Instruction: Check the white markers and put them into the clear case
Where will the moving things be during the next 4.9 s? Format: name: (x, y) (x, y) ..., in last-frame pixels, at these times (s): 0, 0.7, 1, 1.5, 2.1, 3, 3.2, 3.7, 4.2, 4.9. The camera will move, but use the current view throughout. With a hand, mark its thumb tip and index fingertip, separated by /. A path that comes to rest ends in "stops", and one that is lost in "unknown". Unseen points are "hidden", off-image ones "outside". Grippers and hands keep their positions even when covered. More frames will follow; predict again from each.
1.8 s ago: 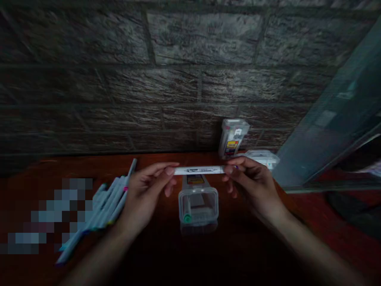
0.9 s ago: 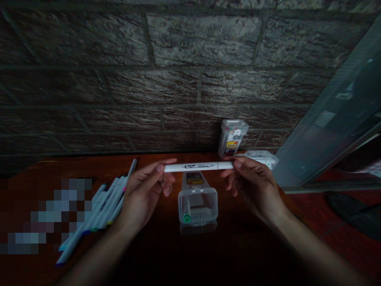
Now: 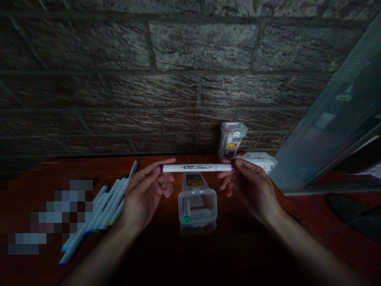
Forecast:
white marker with purple ends: (198, 168) (198, 156) (213, 157) (215, 168) (237, 187) (232, 200) (226, 191) (223, 185) (213, 153) (196, 134)
left hand: (163, 167)/(173, 159) (187, 146)/(187, 142) (215, 146)/(215, 145) (221, 176)/(225, 157) (233, 191)/(250, 183) (230, 204)/(237, 188) (233, 198)/(235, 188) (233, 195)/(235, 182) (193, 140)/(191, 135) (192, 150)/(198, 145)
right hand: (234, 161)/(224, 163) (217, 176)/(215, 171) (216, 175)/(216, 172) (215, 176)/(212, 170) (219, 180)/(215, 180) (222, 176)/(219, 169) (220, 177)/(220, 167) (220, 176)/(220, 166) (228, 169)/(229, 162) (202, 127)/(206, 121)

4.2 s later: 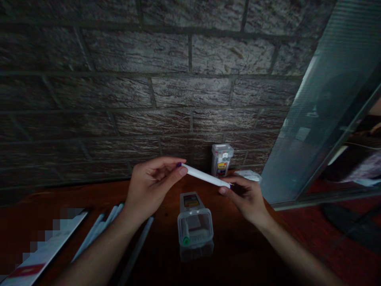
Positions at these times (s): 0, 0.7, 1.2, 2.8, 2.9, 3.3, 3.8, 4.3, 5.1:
white marker with purple ends: (205, 176) (190, 163) (189, 176) (169, 178) (179, 180) (188, 175) (191, 174) (194, 174) (195, 174)
left hand: (188, 168)/(187, 164) (188, 175)/(193, 170) (185, 173)/(196, 167) (187, 176)/(178, 173) (188, 178)/(180, 177) (189, 176)/(181, 181) (188, 172)/(186, 174) stops
right hand: (218, 189)/(219, 182) (194, 160)/(197, 155) (188, 186)/(177, 166) unknown

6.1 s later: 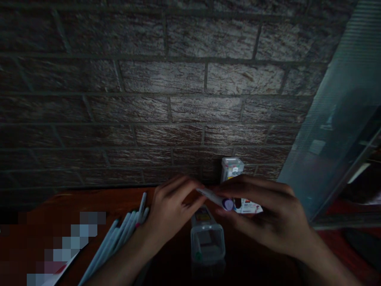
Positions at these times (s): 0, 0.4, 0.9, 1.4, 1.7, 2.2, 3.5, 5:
white marker with purple ends: (213, 197) (226, 206) (230, 212) (234, 219) (232, 218) (239, 225) hidden (204, 249)
left hand: (206, 193)/(203, 193) (213, 206)/(212, 205) (211, 207)/(216, 203) (213, 211)/(220, 205) (212, 211)/(220, 205) (215, 216)/(223, 210) (208, 223)/(217, 223) (205, 230)/(215, 232)
right hand: (223, 210)/(218, 197) (245, 219)/(243, 209) (248, 228)/(245, 217) (264, 240)/(257, 232) (265, 242)/(259, 231) (269, 247)/(259, 238) unknown

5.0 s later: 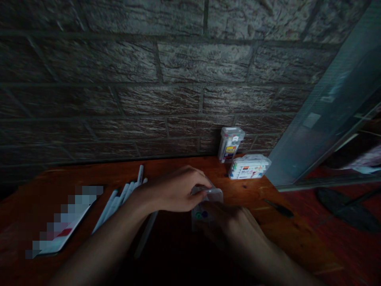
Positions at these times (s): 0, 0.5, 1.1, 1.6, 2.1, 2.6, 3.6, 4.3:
white marker with yellow ends: hidden hidden hidden hidden hidden (168, 165) (207, 168) (207, 168)
left hand: (205, 194)/(215, 195) (208, 192)/(216, 189) (194, 159)/(199, 161) (146, 199)/(153, 196) (139, 203)/(139, 202) (165, 174)/(167, 169) (188, 167)/(192, 164) (186, 168)/(191, 163)
right hand: (205, 224)/(200, 211) (207, 226)/(199, 207) (229, 165)/(232, 181) (220, 171)/(227, 185) (218, 172)/(224, 186) (226, 166)/(221, 173) (229, 165)/(225, 165) (227, 166)/(223, 165)

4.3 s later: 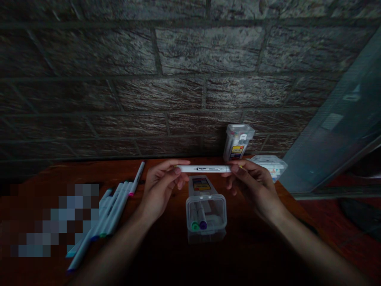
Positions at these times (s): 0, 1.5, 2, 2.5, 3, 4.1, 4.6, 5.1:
left hand: (182, 168)/(189, 162) (195, 173)/(192, 170) (192, 172)/(191, 168) (192, 175)/(191, 165) (194, 174)/(191, 171) (184, 166)/(185, 162) (179, 163)/(184, 159) (177, 163)/(184, 158)
right hand: (232, 167)/(227, 165) (224, 173)/(225, 169) (226, 173)/(225, 168) (226, 176)/(226, 167) (224, 177)/(225, 171) (233, 167)/(231, 164) (237, 162)/(232, 161) (240, 162)/(234, 162)

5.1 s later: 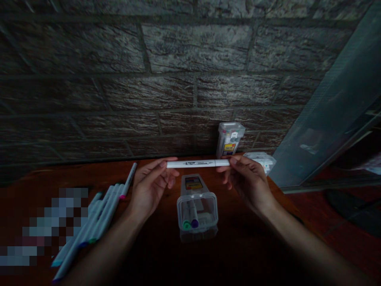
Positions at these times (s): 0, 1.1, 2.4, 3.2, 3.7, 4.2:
white marker with yellow ends: (198, 164) (202, 172) (199, 165) (200, 164) (199, 164) (200, 169)
left hand: (168, 162)/(175, 158) (187, 174)/(186, 170) (174, 164)/(178, 159) (169, 163)/(178, 158) (170, 163)/(179, 159) (182, 170)/(184, 165)
right hand: (230, 159)/(224, 160) (215, 170)/(217, 166) (226, 163)/(223, 160) (232, 159)/(225, 157) (233, 158)/(225, 158) (219, 168)/(222, 166)

